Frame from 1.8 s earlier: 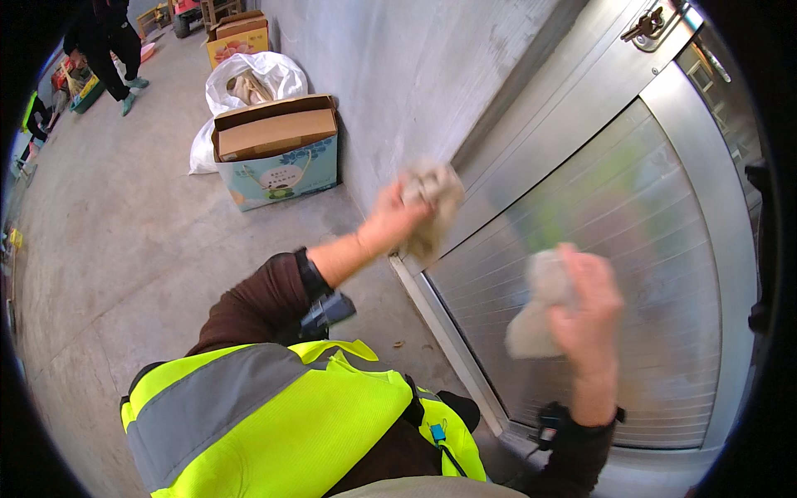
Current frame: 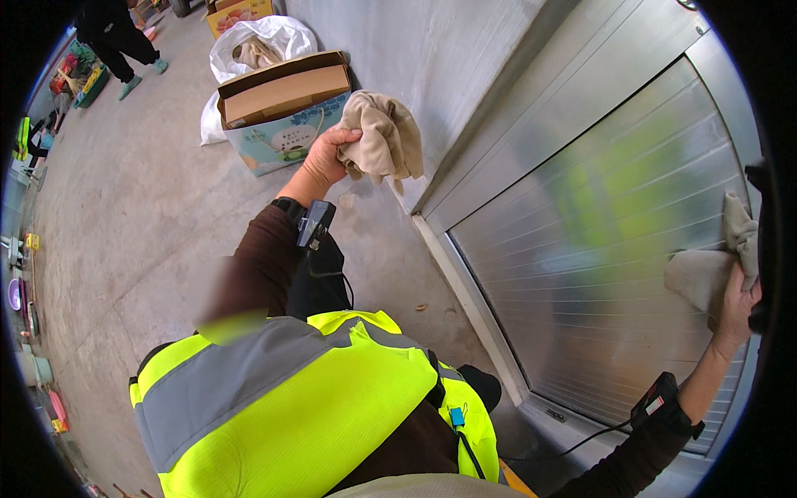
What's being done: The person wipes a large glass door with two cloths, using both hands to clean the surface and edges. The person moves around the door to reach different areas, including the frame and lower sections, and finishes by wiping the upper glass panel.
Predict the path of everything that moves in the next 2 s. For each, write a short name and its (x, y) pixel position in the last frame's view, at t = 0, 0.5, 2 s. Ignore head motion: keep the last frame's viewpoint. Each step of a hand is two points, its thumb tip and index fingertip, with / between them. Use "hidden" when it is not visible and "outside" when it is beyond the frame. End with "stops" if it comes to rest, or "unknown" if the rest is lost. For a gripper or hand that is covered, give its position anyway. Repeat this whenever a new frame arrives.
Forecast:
beige cloth: (382, 134) (381, 151) (525, 145)
grey-beige cloth: (719, 259) (723, 253) (751, 277)
left hand: (357, 132)/(371, 118) (375, 147)/(380, 132) (521, 158)/(540, 136)

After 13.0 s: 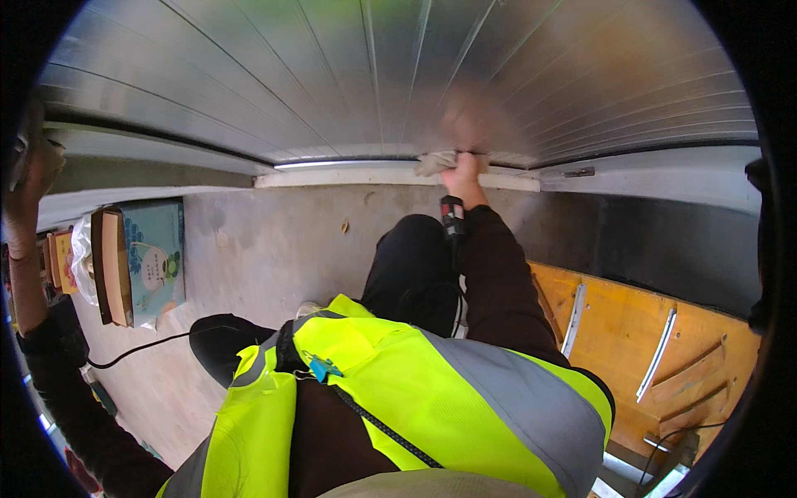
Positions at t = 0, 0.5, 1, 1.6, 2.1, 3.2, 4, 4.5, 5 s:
beige cloth: hidden hidden (40, 119) hidden (46, 101) (52, 99) (71, 117) (110, 147) (143, 321)
grey-beige cloth: (438, 163) (402, 160) (420, 162) (456, 88) hidden (688, 91) (717, 119) (574, 233) (532, 450)
right hand: (455, 151)/(450, 141) (419, 151)/(418, 139) (432, 163)/(439, 162) (503, 76)/(479, 56) unknown

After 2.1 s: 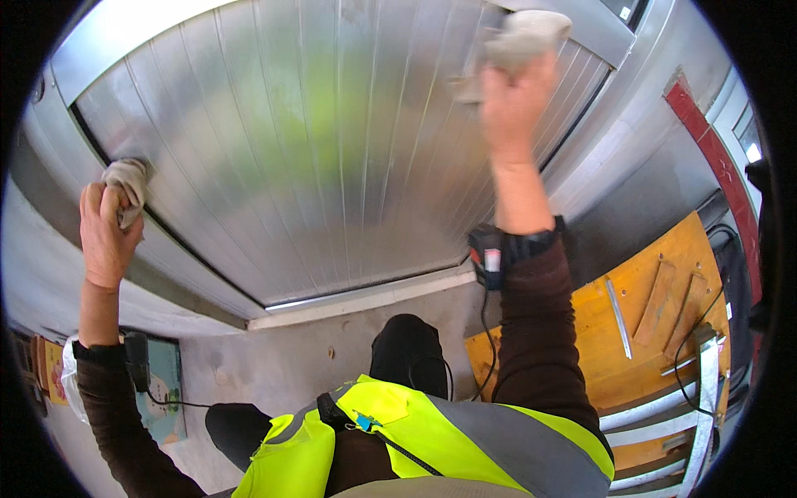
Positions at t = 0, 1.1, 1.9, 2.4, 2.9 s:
beige cloth: (127, 186) (126, 189) (132, 216) (152, 258) (173, 409)
grey-beige cloth: (517, 47) (515, 145) (547, 142) (484, 269) (557, 438)
left hand: (126, 215)/(117, 201) (129, 215)/(118, 203) (136, 232)/(125, 221) (148, 285)/(145, 247) (184, 408)/(179, 398)
right hand: (498, 60)/(519, 28) (519, 141)/(542, 126) (531, 139)/(553, 134) (488, 274)/(486, 279) (558, 431)/(556, 436)

